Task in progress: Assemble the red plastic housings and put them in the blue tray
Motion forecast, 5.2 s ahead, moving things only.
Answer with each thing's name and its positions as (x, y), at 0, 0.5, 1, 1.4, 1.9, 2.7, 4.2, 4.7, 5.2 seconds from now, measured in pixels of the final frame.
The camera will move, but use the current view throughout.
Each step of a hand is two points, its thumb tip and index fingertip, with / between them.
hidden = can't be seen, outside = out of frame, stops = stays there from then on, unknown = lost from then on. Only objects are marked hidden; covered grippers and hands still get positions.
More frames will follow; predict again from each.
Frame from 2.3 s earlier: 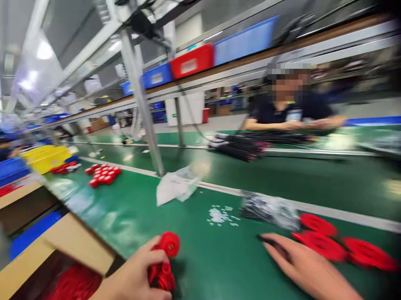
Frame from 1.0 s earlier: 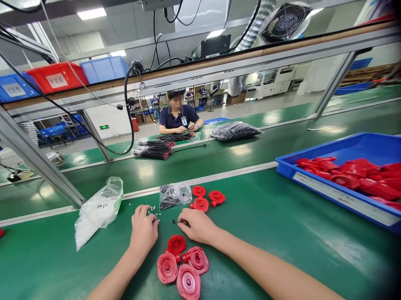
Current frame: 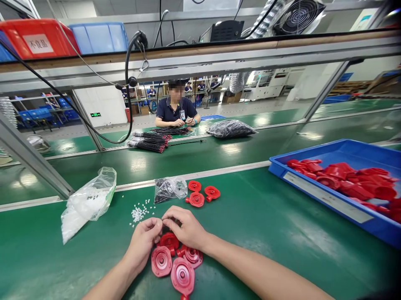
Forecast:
red plastic housing: (169, 242) (169, 242) (169, 239) (168, 226) (166, 222) (191, 209) hidden hidden hidden
left hand: (164, 221)/(161, 231) (163, 221)/(159, 231) (173, 236)/(172, 237) (165, 224)/(167, 212) (168, 233)/(166, 210) (152, 218)/(156, 212) (168, 221)/(165, 230) stops
right hand: (166, 220)/(163, 225) (166, 226)/(162, 229) (174, 218)/(172, 221) (170, 221)/(168, 224) (170, 225)/(167, 227) (194, 211)/(195, 216) (170, 220)/(170, 222) (169, 223)/(165, 225) (167, 222)/(161, 224)

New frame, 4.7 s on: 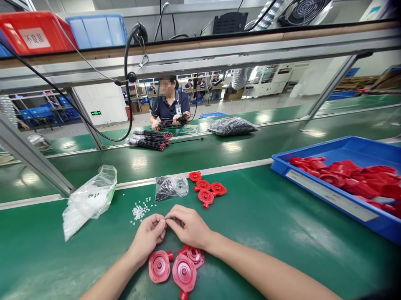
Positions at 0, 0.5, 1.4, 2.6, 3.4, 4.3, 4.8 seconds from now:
red plastic housing: (159, 266) (159, 266) (166, 218) (181, 205) (233, 201) stops
left hand: (168, 218)/(163, 227) (168, 219)/(163, 227) (162, 217)/(167, 211) (156, 217)/(158, 209) (154, 213)/(156, 217) (165, 220)/(164, 228) (168, 221)/(164, 231)
right hand: (169, 221)/(166, 223) (168, 220)/(162, 222) (170, 224)/(167, 232) (186, 209)/(188, 215) (183, 218)/(181, 219) (171, 222)/(170, 223) (170, 222)/(167, 226)

